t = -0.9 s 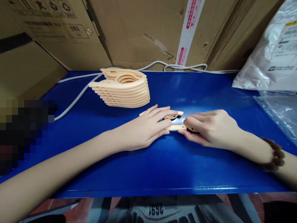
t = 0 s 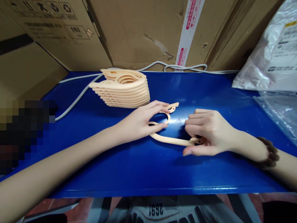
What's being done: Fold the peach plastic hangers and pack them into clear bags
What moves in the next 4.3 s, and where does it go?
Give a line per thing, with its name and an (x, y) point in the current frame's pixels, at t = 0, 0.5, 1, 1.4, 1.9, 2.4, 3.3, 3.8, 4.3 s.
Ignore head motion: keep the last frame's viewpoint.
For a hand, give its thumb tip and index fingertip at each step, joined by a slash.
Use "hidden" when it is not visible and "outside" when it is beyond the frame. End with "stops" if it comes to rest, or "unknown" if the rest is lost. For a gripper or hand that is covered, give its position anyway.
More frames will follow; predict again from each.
peach folding plastic hanger: (166, 127) (167, 125) (168, 124) (167, 124) (164, 126) (160, 129) (165, 120) (167, 122) (178, 126)
left hand: (168, 126)/(171, 116) (168, 122)/(169, 113) (167, 120)/(168, 115) (167, 121)/(167, 115) (164, 119)/(165, 114) (163, 115)/(166, 113) (158, 115)/(169, 114) (157, 114)/(170, 112) (167, 125)/(173, 108)
right hand: (181, 155)/(199, 141) (180, 136)/(186, 130) (185, 121)/(195, 117) (179, 136)/(190, 126) (175, 159)/(180, 136) (174, 166)/(176, 148) (183, 123)/(178, 118) (184, 119)/(181, 111) (183, 119)/(178, 111)

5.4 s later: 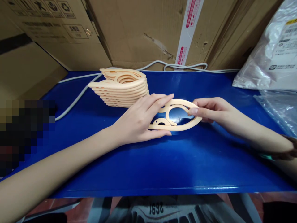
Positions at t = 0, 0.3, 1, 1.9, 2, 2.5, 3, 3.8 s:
peach folding plastic hanger: (174, 115) (173, 115) (151, 73) (120, 75) stops
left hand: (170, 133)/(178, 95) (171, 135)/(176, 98) (151, 104)/(145, 25) (115, 88)/(117, 49) (115, 88)/(117, 50) (116, 86)/(118, 53) (116, 86)/(118, 53) (164, 121)/(181, 107)
right hand: (186, 111)/(195, 119) (186, 110)/(194, 119) (186, 116)/(181, 109) (184, 118)/(178, 110) stops

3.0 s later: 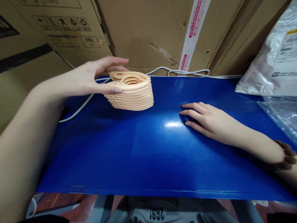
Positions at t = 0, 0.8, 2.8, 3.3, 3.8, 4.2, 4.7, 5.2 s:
clear plastic bag: (282, 116) (282, 116) (282, 116) (289, 124) (289, 123) (289, 122) (209, 133) (196, 127)
left hand: (124, 92)/(126, 62) (167, 124)/(183, 112) (171, 135)/(175, 116) (171, 135)/(176, 116) (172, 135)/(175, 116) (172, 135)/(175, 116) (169, 126)/(178, 110) (171, 127)/(169, 118)

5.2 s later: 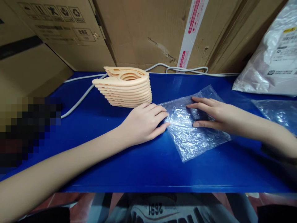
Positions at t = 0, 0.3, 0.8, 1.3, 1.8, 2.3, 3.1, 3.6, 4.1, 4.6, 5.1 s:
peach folding plastic hanger: (124, 76) (124, 76) (124, 76) (124, 76) (124, 76) (124, 76) (125, 77) (125, 77) (150, 108) (155, 120) (170, 123)
clear plastic bag: (195, 123) (194, 122) (193, 122) (192, 118) (192, 117) (192, 118) (189, 124) (189, 125) (194, 117) (193, 129) (192, 134)
left hand: (170, 124)/(168, 115) (173, 136)/(168, 109) (168, 141)/(168, 111) (165, 129)/(170, 111) (175, 141)/(172, 110) (172, 138)/(188, 117) (141, 84)/(127, 62) (143, 88)/(128, 63) (168, 133)/(157, 90) (174, 143)/(167, 105) (178, 144)/(175, 104)
right hand: (194, 124)/(186, 106) (191, 124)/(185, 104) (210, 103)/(204, 91) (206, 119)/(194, 111) (206, 121)/(193, 110) (196, 132)/(187, 102) (203, 138)/(189, 112) (209, 132)/(194, 107) (210, 102)/(206, 103) (221, 102)/(218, 108) (188, 128)/(198, 123)

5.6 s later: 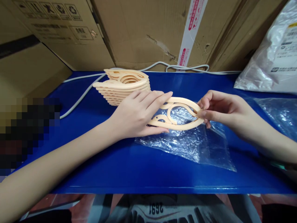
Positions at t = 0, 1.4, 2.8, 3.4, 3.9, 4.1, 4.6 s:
peach folding plastic hanger: (176, 113) (233, 119) (180, 112) (181, 112) (175, 111) stops
clear plastic bag: (190, 136) (189, 129) (196, 130) (196, 129) (194, 128) stops
left hand: (169, 131)/(169, 94) (167, 122)/(172, 100) (178, 140)/(184, 128) (179, 138)/(184, 131) (179, 139)/(184, 131) (178, 139)/(184, 132) (176, 142)/(181, 125)
right hand: (196, 115)/(205, 111) (233, 116)/(226, 98) (199, 117)/(193, 99) (202, 118)/(195, 97) (202, 121)/(191, 98) (202, 114)/(190, 98) (198, 113)/(194, 94)

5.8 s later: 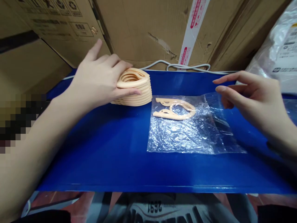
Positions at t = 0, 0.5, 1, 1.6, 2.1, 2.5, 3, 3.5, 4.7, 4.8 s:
peach folding plastic hanger: (126, 77) (141, 98) (169, 120) (174, 113) (188, 122) (203, 124) (216, 126) (207, 131) (181, 133) (181, 132)
left hand: (132, 90)/(131, 65) (158, 128)/(152, 76) (176, 145)/(178, 98) (170, 132)/(173, 92) (178, 144)/(178, 100) (168, 155)/(176, 107) (167, 150)/(172, 112) (167, 125)/(164, 106) (171, 151)/(171, 114) (170, 148)/(171, 115)
right hand: (215, 88)/(216, 85) (208, 103)/(204, 99) (194, 128)/(205, 121) (201, 117)/(209, 109) (191, 135)/(185, 104) unknown

